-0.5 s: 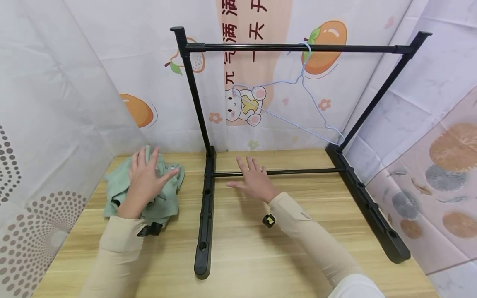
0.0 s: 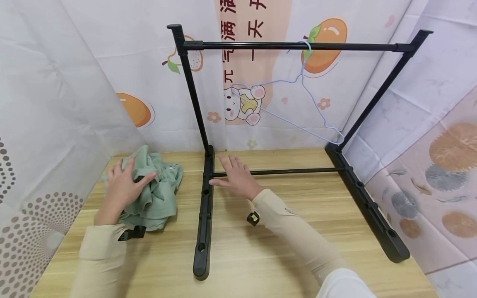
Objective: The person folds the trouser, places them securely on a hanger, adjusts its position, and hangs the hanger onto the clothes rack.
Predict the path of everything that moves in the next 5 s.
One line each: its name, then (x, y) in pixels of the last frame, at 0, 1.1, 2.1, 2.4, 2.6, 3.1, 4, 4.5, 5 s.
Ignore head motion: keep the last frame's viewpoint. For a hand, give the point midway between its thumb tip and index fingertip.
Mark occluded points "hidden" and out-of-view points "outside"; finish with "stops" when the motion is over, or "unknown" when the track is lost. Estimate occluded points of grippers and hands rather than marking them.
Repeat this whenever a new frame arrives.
mint green trousers: (153, 192) (153, 192) (144, 190) (146, 191) (148, 190) (146, 190) (162, 173) (171, 168) (195, 174)
left hand: (139, 163) (127, 181) (129, 192) (129, 194) (130, 194) (133, 191) (146, 172) (155, 170) (182, 177)
right hand: (212, 168) (183, 181) (159, 195) (162, 195) (163, 195) (158, 196) (163, 182) (173, 181) (198, 191)

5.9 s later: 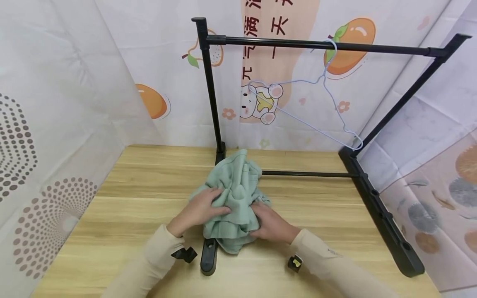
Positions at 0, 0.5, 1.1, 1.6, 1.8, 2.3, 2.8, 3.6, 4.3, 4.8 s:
mint green trousers: (235, 201) (230, 203) (231, 204) (231, 204) (230, 204) (230, 205) (235, 205) (237, 206) (243, 206) (247, 209)
left hand: (224, 200) (208, 187) (197, 179) (203, 185) (204, 187) (200, 189) (180, 190) (159, 199) (142, 192) (127, 190)
right hand: (242, 226) (257, 209) (270, 194) (266, 199) (265, 201) (265, 208) (293, 209) (317, 211) (351, 218) (376, 221)

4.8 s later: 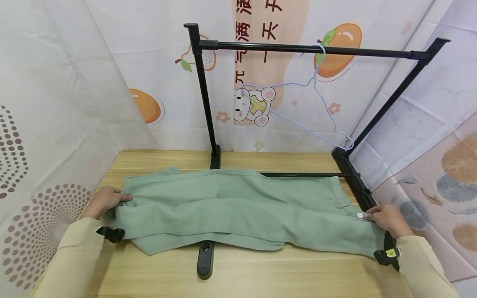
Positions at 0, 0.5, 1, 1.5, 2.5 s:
left hand: (121, 195) (119, 196) (119, 192) (116, 199) (130, 182)

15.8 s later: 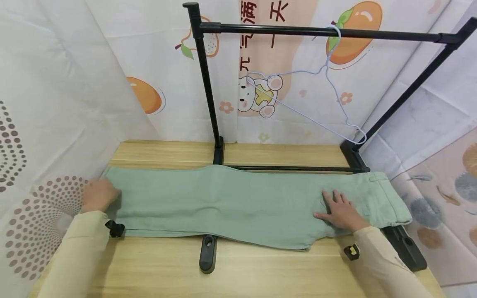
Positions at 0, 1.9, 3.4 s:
mint green trousers: (253, 205) (249, 205) (239, 207)
right hand: (319, 206) (294, 253) (240, 213)

